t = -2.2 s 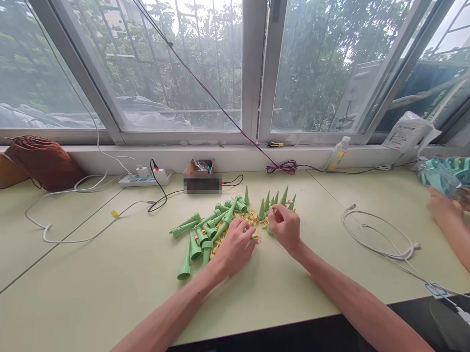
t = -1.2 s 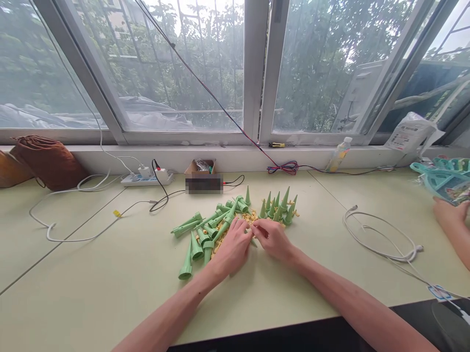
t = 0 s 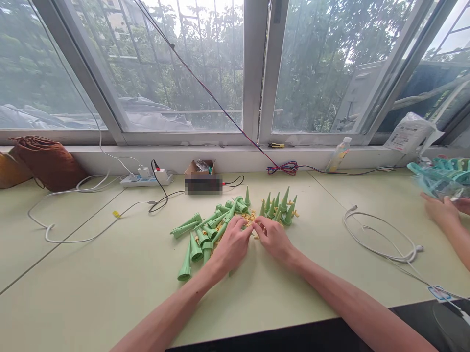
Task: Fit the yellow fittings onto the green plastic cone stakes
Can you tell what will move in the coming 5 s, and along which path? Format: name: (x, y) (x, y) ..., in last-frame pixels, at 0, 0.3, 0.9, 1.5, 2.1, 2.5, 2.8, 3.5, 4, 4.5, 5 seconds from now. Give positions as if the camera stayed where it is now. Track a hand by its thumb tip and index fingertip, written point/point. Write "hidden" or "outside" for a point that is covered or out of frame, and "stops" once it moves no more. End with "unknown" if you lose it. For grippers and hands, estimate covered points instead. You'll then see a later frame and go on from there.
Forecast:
green plastic cone stake: hidden hidden hidden hidden (251, 216) (253, 212) (257, 211) (253, 215) (252, 219) (250, 226) (249, 226)
left hand: (245, 233)/(256, 233) (244, 232)/(258, 229) (247, 235)/(263, 236) (248, 237)/(261, 246) (250, 237)/(262, 245) (260, 241)/(268, 239) (257, 236)/(263, 236) (250, 226)/(249, 211) (251, 230)/(252, 215) stops
right hand: (255, 224)/(255, 230) (255, 222)/(257, 230) (258, 218)/(251, 221) (257, 218)/(248, 223) (257, 219)/(249, 226) (257, 219)/(250, 223) (255, 221)/(252, 220) (251, 229)/(246, 225) (251, 234)/(245, 231) (250, 236)/(245, 234) (250, 236)/(245, 235)

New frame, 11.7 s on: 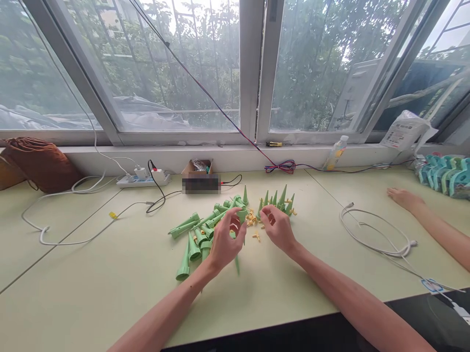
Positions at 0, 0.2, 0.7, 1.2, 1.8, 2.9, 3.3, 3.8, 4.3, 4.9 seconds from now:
green plastic cone stake: (239, 218) (237, 218) (238, 219) (238, 219) (239, 220) (249, 234) stops
small yellow fitting: (256, 237) (256, 237) (256, 237) hidden hidden (252, 221) stops
left hand: (246, 223)/(243, 211) (244, 220)/(240, 210) (245, 222)/(241, 212) (245, 223)/(241, 213) (245, 223)/(241, 212) (252, 223)/(251, 219) stops
right hand: (261, 212)/(261, 217) (260, 216)/(259, 219) (254, 235)/(250, 235) (255, 234)/(253, 239) (246, 243)/(238, 247) (259, 223)/(252, 225) (260, 221)/(254, 225) (260, 220)/(256, 225) (256, 222)/(254, 221) (255, 221)/(254, 221)

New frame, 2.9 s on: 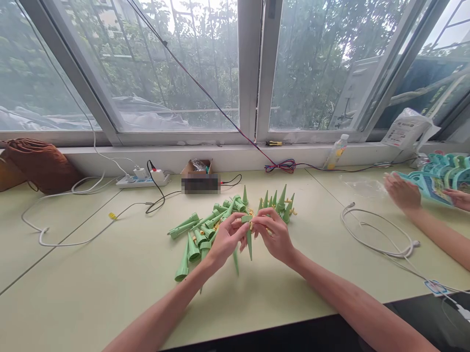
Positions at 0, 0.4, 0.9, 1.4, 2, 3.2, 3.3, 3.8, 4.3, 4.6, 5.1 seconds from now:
left hand: (252, 223)/(250, 219) (246, 219)/(249, 219) (246, 218)/(245, 221) (249, 220)/(248, 222) (251, 227)/(248, 222) (255, 234)/(252, 224) (255, 234)/(252, 224) (253, 232)/(250, 224) (253, 235)/(254, 228) (253, 230)/(250, 222) (246, 221)/(242, 219)

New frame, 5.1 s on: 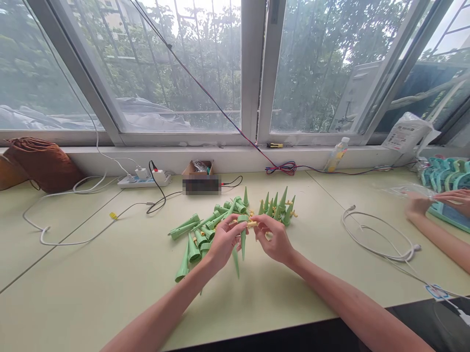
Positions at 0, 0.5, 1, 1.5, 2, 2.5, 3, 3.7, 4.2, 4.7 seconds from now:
left hand: (247, 222)/(243, 221) (248, 222)/(242, 221) (248, 222)/(243, 221) (248, 221)/(246, 222) (248, 223)/(244, 222) (250, 227)/(246, 229) stops
right hand: (255, 228)/(250, 222) (256, 226)/(250, 224) (252, 228)/(253, 235) (255, 222)/(253, 230) (249, 229)/(247, 227) (246, 239)/(251, 235) (247, 238)/(258, 238) (247, 237)/(261, 238) (249, 238)/(261, 238) (248, 241)/(258, 238)

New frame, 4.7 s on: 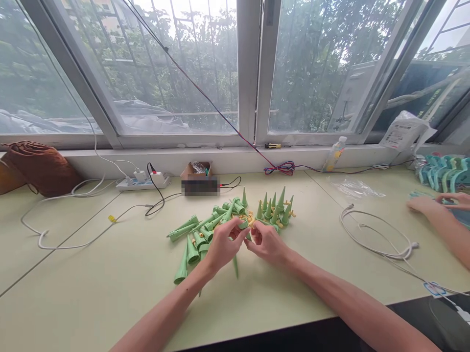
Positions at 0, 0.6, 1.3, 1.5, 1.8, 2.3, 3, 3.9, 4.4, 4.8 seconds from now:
left hand: (249, 230)/(245, 230) (248, 233)/(246, 236) (250, 232)/(249, 221) (243, 222)/(244, 231) (249, 221)/(253, 248) (249, 224)/(250, 246) (249, 224)/(247, 244) (249, 225)/(246, 243) (249, 225)/(241, 242) (249, 226)/(242, 242)
right hand: (247, 241)/(257, 239) (250, 242)/(261, 239) (246, 235)/(261, 236) (247, 232)/(263, 234) (249, 232)/(263, 234) (245, 233)/(261, 235) (245, 233)/(260, 236) stops

